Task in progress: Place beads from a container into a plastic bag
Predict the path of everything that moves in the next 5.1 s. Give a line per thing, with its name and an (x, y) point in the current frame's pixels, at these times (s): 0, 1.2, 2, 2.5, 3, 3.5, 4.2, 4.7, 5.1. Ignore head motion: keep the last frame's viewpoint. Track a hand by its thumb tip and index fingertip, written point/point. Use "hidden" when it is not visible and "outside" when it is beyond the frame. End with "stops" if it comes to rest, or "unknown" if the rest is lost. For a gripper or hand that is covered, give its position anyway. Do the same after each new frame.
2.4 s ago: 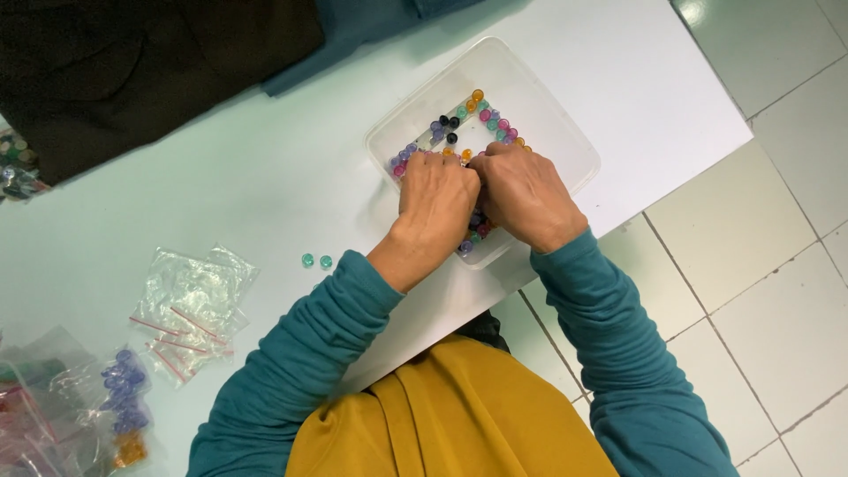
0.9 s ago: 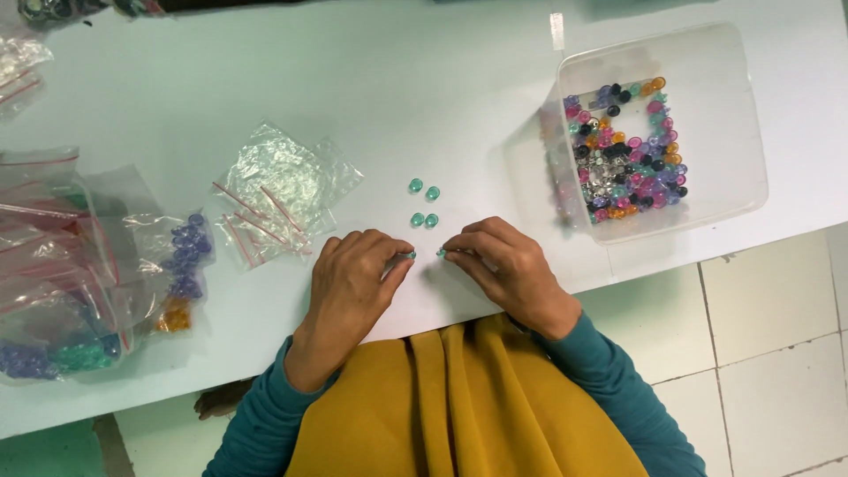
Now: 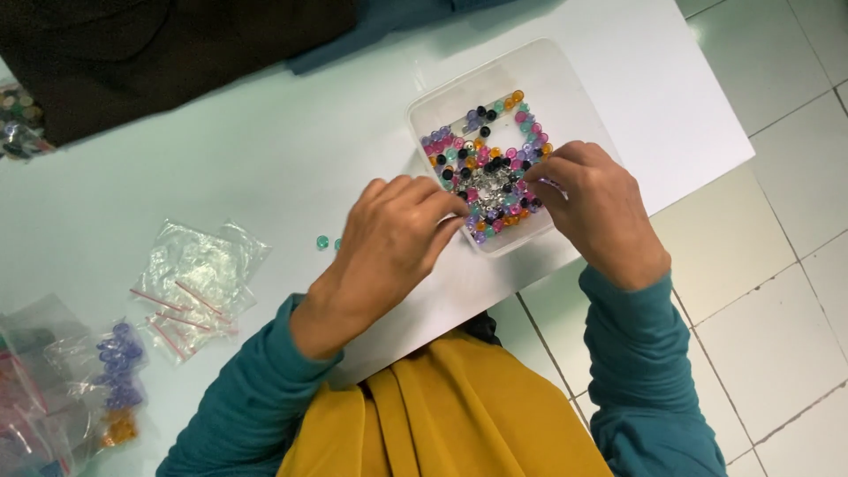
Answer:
teal bead: hidden hidden (336, 299) (332, 327) stops
teal bead: hidden hidden (372, 296) (361, 313) stops
teal bead: hidden hidden hidden hidden hidden hidden (368, 173) (296, 229) (287, 241)
teal bead: hidden hidden hidden hidden hidden hidden (437, 164) (336, 227) (325, 233)
left hand: (457, 221)/(461, 213) (507, 182)/(501, 175) (343, 304)/(336, 296) (326, 316)/(315, 299) (449, 185)/(450, 182) (444, 162)/(446, 164) (373, 188)/(367, 171) (318, 229)/(315, 220) (259, 294)/(256, 280)
right hand: (537, 185)/(533, 174) (526, 155)/(527, 154) (375, 294)/(373, 286) (368, 300)/(363, 296) (503, 158)/(495, 154) (483, 171)/(484, 165) (451, 167)/(440, 158) (348, 223)/(341, 220) (284, 253)/(274, 248)

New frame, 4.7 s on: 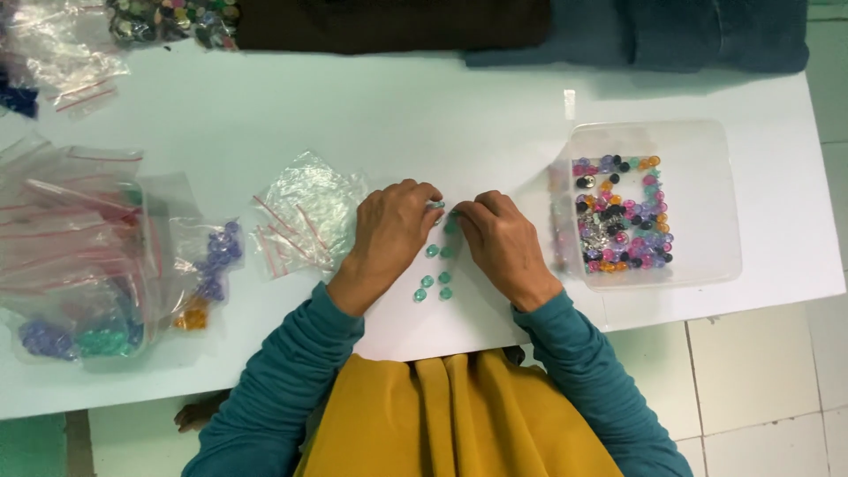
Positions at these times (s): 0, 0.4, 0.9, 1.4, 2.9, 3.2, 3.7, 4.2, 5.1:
small clear zip bag: hidden hidden hidden (299, 239) (439, 183) (443, 182) (424, 201) (409, 168) (416, 179)
teal bead: (445, 224) (445, 224) (445, 224) (445, 224) (445, 224) (445, 224) (445, 224) (445, 224) (459, 180)
teal bead: (439, 204) (436, 212) (432, 223) (432, 223) (432, 223) (432, 223) (432, 223) (432, 223) (467, 179)
teal bead: (453, 215) (446, 216) (435, 218) stops
left hand: (434, 211)/(434, 201) (376, 249)/(374, 235) (304, 288)/(296, 269) (298, 283)/(291, 272) (440, 169)/(433, 179) (454, 185)/(449, 167) (444, 244)/(466, 174) (436, 210)/(440, 147) (441, 222)/(447, 157)
right hand: (466, 215)/(460, 210) (409, 221)/(403, 213) (321, 251)/(320, 242) (326, 247)/(323, 243) (438, 191)/(440, 174) (443, 192)/(449, 187) (451, 209)/(443, 209) (480, 167)/(463, 158) (451, 190)/(448, 168)

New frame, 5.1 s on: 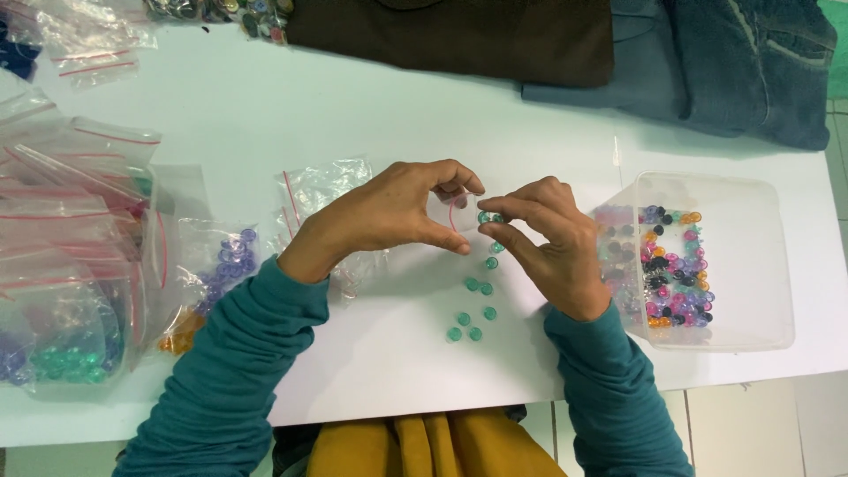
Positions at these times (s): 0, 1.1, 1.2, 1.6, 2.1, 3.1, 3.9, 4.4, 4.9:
small clear zip bag: (448, 212) (444, 207) (443, 209) (447, 217) (445, 216) (447, 225) (417, 176) (420, 182) (417, 191)
teal bead: (492, 262) (489, 233) (489, 231) (478, 223) hidden hidden hidden hidden hidden
teal bead: (472, 284) (472, 284) (472, 284) (472, 284) (472, 284) (479, 230) hidden hidden hidden
teal bead: (486, 288) (486, 288) (486, 288) (486, 288) (486, 288) (487, 229) hidden hidden hidden
teal bead: (464, 318) (464, 318) (464, 318) (464, 318) (464, 318) (464, 318) (464, 318) (464, 318) (446, 319)
teal bead: (497, 246) (487, 253) (487, 248) (490, 223) hidden hidden hidden hidden hidden
left hand: (469, 254)/(476, 196) (459, 250)/(470, 191) (459, 252)/(469, 194) (463, 258)/(473, 201) (462, 257)/(472, 199) (462, 265)/(478, 212) (436, 221)/(452, 156) (437, 228)/(456, 163) (432, 235)/(448, 176)
right hand: (480, 226)/(482, 205) (486, 260)/(478, 246) (489, 238)/(481, 221) (478, 232)/(472, 210) (485, 224)/(483, 210) (477, 240)/(478, 222) (488, 300)/(471, 282) (461, 305)/(446, 306) (460, 319)/(447, 320)

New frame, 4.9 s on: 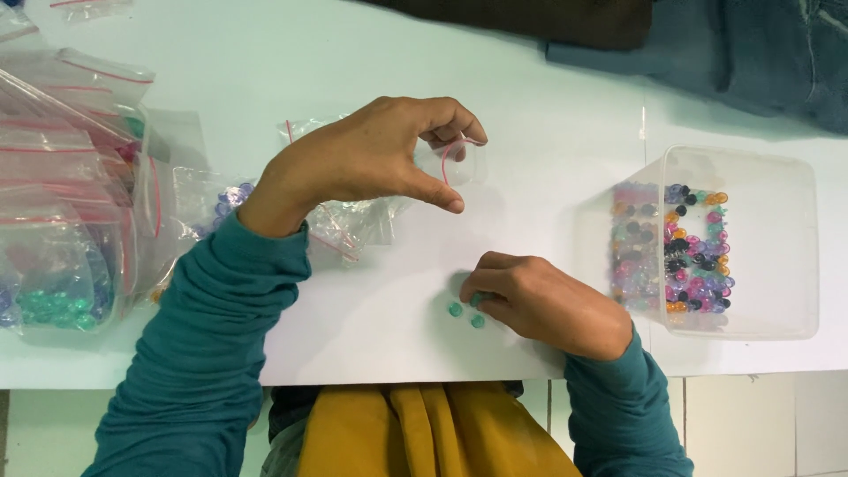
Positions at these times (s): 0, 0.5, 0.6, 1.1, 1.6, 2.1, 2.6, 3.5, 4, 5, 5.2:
small clear zip bag: (444, 163) (475, 214) (476, 214) (434, 143) (435, 154) (469, 212) (480, 210) (524, 166) (520, 169) (514, 198) (512, 190)
teal bead: (476, 301) (501, 220) (505, 217) hidden hidden hidden hidden hidden hidden hidden hidden
teal bead: (454, 309) (454, 309) (454, 309) (454, 309) (464, 317) (485, 225) hidden hidden hidden hidden hidden
left hand: (459, 211)/(478, 148) (483, 259)/(508, 202) (483, 258)/(508, 203) (452, 198)/(476, 125) (446, 209)/(470, 137) (475, 259)/(498, 200) (496, 241)/(523, 190) (508, 219)/(513, 195) (502, 183)/(505, 179) (504, 211)/(499, 211) (512, 203)/(505, 186)
right hand: (478, 300)/(464, 300) (507, 222)/(509, 214) (506, 221)/(510, 211) (474, 316)/(459, 279) (468, 322)/(457, 323) (499, 237)/(492, 217) (558, 203)/(557, 183) (512, 192)/(522, 194) (514, 180)/(516, 177) (529, 177)/(532, 176) (524, 179)/(528, 177)

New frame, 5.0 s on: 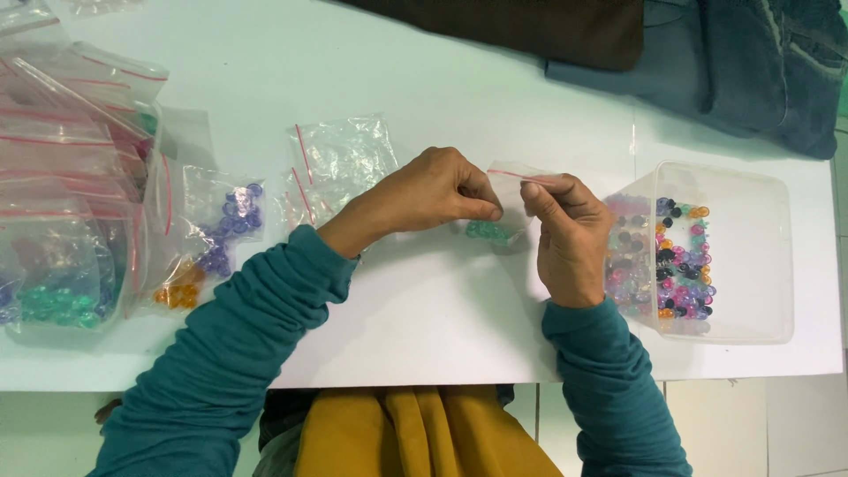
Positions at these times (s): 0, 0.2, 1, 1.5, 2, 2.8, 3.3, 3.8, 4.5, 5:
small clear zip bag: (506, 205) (505, 198) (497, 202) (491, 207) (505, 183) (206, 193) (188, 209) stops
left hand: (500, 217)/(494, 216) (509, 208)/(501, 192) (507, 171)/(502, 171) (515, 185)/(501, 183) (485, 207)/(466, 122) (235, 348)/(236, 336) (263, 353)/(258, 328) (310, 421)/(305, 325) (379, 351)/(414, 342) (399, 341)/(456, 342)
right hand: (524, 184)/(526, 183) (519, 186)/(523, 185) (469, 216)/(474, 214) (504, 190)/(500, 182) (484, 197)/(480, 211) (151, 214)/(150, 192) (308, 261)/(297, 234) (449, 395)/(434, 331) (494, 390)/(465, 354) (639, 322)/(627, 297)

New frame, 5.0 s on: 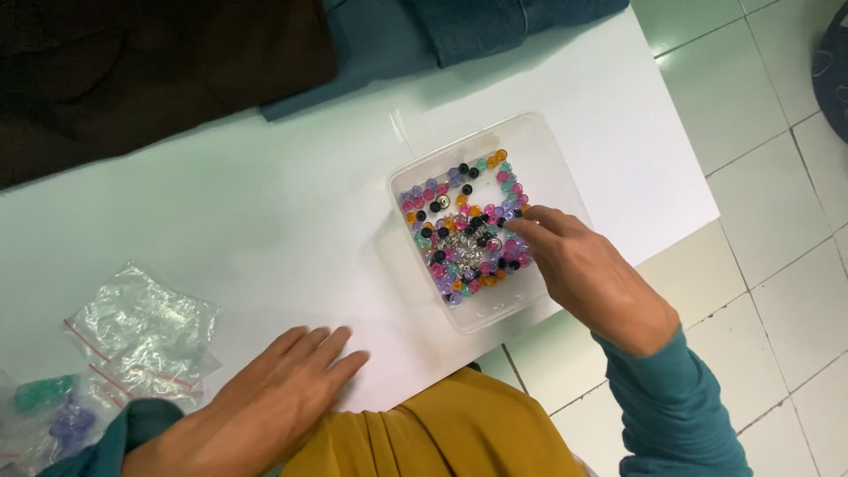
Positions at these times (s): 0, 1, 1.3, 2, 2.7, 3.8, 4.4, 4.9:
left hand: (304, 387)/(362, 356) (452, 238)/(465, 227) (424, 241)/(430, 216) (433, 255)/(433, 222) (428, 280)/(422, 292) (430, 221)/(435, 199) (421, 220)/(420, 223) (431, 227)/(433, 222)
right hand: (525, 245)/(508, 222) (504, 241)/(494, 228) (491, 226)/(481, 223) (503, 248)/(494, 241) (471, 271)/(460, 278) (479, 224)/(460, 202) (513, 231)/(491, 222) (482, 237)/(472, 228)

